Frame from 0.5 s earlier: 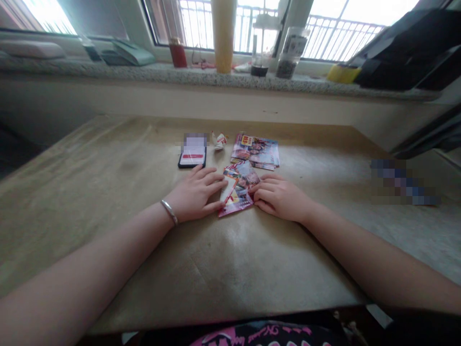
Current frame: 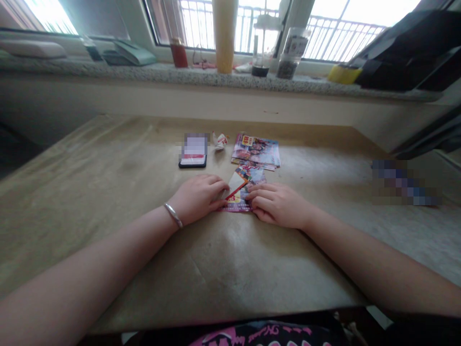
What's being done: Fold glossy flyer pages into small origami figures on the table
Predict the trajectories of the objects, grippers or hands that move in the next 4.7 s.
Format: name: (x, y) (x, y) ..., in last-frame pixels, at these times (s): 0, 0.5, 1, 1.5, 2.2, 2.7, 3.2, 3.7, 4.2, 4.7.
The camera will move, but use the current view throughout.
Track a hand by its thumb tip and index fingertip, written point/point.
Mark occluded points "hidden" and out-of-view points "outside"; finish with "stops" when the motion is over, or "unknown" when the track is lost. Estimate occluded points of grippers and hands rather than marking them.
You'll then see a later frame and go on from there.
folded glossy flyer sheet: (242, 188) (249, 185) (251, 185) (252, 186) (251, 187) (252, 186) (256, 186) (257, 186) (258, 185) (252, 183)
left hand: (228, 202)/(227, 193) (231, 208)/(239, 192) (228, 208)/(240, 197) (229, 215)/(238, 194) (231, 215)/(242, 195) (231, 215)/(239, 195) (234, 224)/(244, 195) stops
right hand: (254, 209)/(252, 209) (255, 202)/(255, 204) (258, 193)/(259, 196) (257, 193)/(261, 197) (258, 185)/(261, 189) (264, 191)/(268, 196) (269, 183)/(273, 187) (269, 188)/(274, 189) (273, 181)/(272, 175) (250, 192)/(251, 193)

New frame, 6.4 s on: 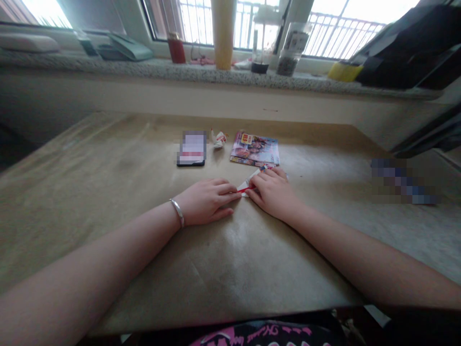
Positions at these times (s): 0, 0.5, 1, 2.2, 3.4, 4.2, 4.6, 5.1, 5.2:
left hand: (234, 211)/(243, 196) (232, 208)/(244, 198) (233, 208)/(243, 197) (224, 204)/(235, 200) stops
right hand: (246, 190)/(252, 189) (248, 190)/(250, 191) (247, 191)/(250, 192) (246, 192)/(249, 191) (245, 191)/(247, 190) (243, 198)/(235, 198) (247, 197)/(241, 197) (253, 197)/(248, 197) (253, 197)/(248, 196)

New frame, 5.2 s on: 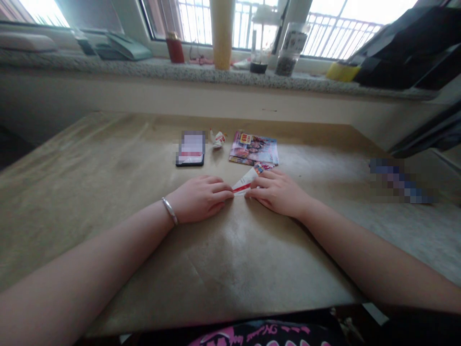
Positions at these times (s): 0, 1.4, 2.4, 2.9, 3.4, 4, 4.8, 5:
left hand: (225, 203)/(234, 198) (222, 203)/(230, 201) (220, 202)/(228, 202) (220, 202)/(227, 203) (215, 205)/(223, 205) (212, 201)/(219, 204) (227, 201)/(235, 186) (226, 205)/(235, 187)
right hand: (252, 197)/(246, 196) (258, 190)/(252, 194) (274, 188)/(267, 191) (280, 188)/(274, 191) (284, 188)/(277, 192) (268, 190)/(264, 183) (258, 183)/(246, 179) (256, 184)/(246, 176)

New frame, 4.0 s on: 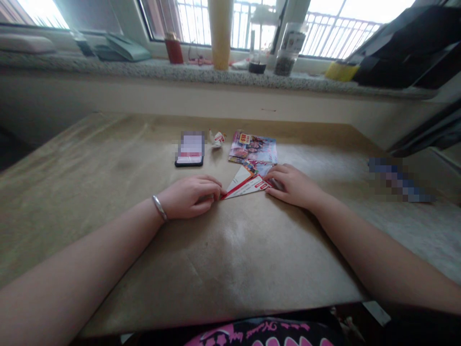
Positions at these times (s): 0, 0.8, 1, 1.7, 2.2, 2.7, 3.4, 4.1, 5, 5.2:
folded glossy flyer sheet: (249, 180) (240, 185) (240, 187) (241, 188) (244, 189) (243, 192) stops
left hand: (210, 200)/(218, 204) (226, 200)/(233, 186) (225, 204)/(234, 186) (227, 208)/(239, 192) (227, 207)/(238, 192) (226, 205)/(237, 183) (221, 185)/(232, 177) (221, 196)/(218, 193) (230, 201)/(225, 192) (232, 203)/(243, 195)
right hand: (267, 189)/(263, 183) (257, 183)/(245, 179) (255, 183)/(245, 175) (254, 175)/(251, 174) (261, 179)/(263, 185) (252, 201)/(242, 181) (251, 201)/(241, 180) (253, 202)/(247, 177) (259, 200)/(251, 187) (258, 199)/(251, 189)

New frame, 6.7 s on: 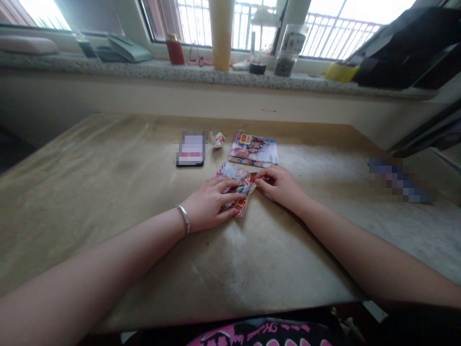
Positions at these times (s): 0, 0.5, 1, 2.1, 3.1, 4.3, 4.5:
left hand: (236, 210)/(245, 198) (238, 212)/(246, 197) (239, 212)/(244, 187) (240, 230)/(243, 170) (241, 212)/(247, 168) (249, 200)/(250, 157) (247, 195)/(245, 154)
right hand: (256, 180)/(255, 181) (256, 180)/(253, 181) (257, 177)/(257, 164) (250, 191)/(250, 176) (248, 187)/(250, 187) (253, 182)/(255, 182) (253, 181)/(253, 182)

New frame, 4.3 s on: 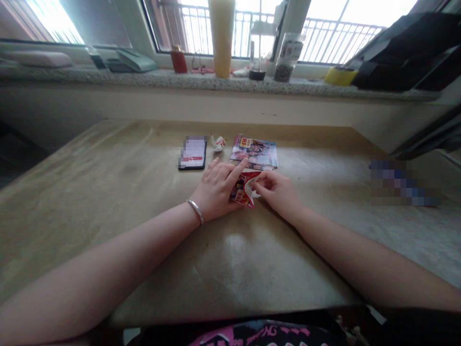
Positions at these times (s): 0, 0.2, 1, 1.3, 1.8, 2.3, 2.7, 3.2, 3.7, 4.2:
folded glossy flyer sheet: (244, 187) (244, 186) (236, 180) (239, 181) (237, 184) (240, 180) (244, 172) (247, 176) (244, 180) (243, 188)
left hand: (246, 202)/(247, 161) (245, 197)/(243, 158) (239, 190)/(238, 159) (244, 194)/(243, 164) (242, 191)/(244, 173) (244, 197)/(232, 159) (236, 190)/(229, 173) (233, 195)/(236, 194) (231, 206)/(245, 198) (233, 214)/(252, 204)
right hand: (251, 185)/(252, 185) (250, 184)/(251, 185) (253, 186)/(246, 177) (249, 188)/(246, 180) (252, 186)/(246, 182) (254, 183)/(251, 178) (256, 176)/(256, 174) (254, 188)/(254, 177) (263, 189)/(261, 185) (262, 189)/(259, 189)

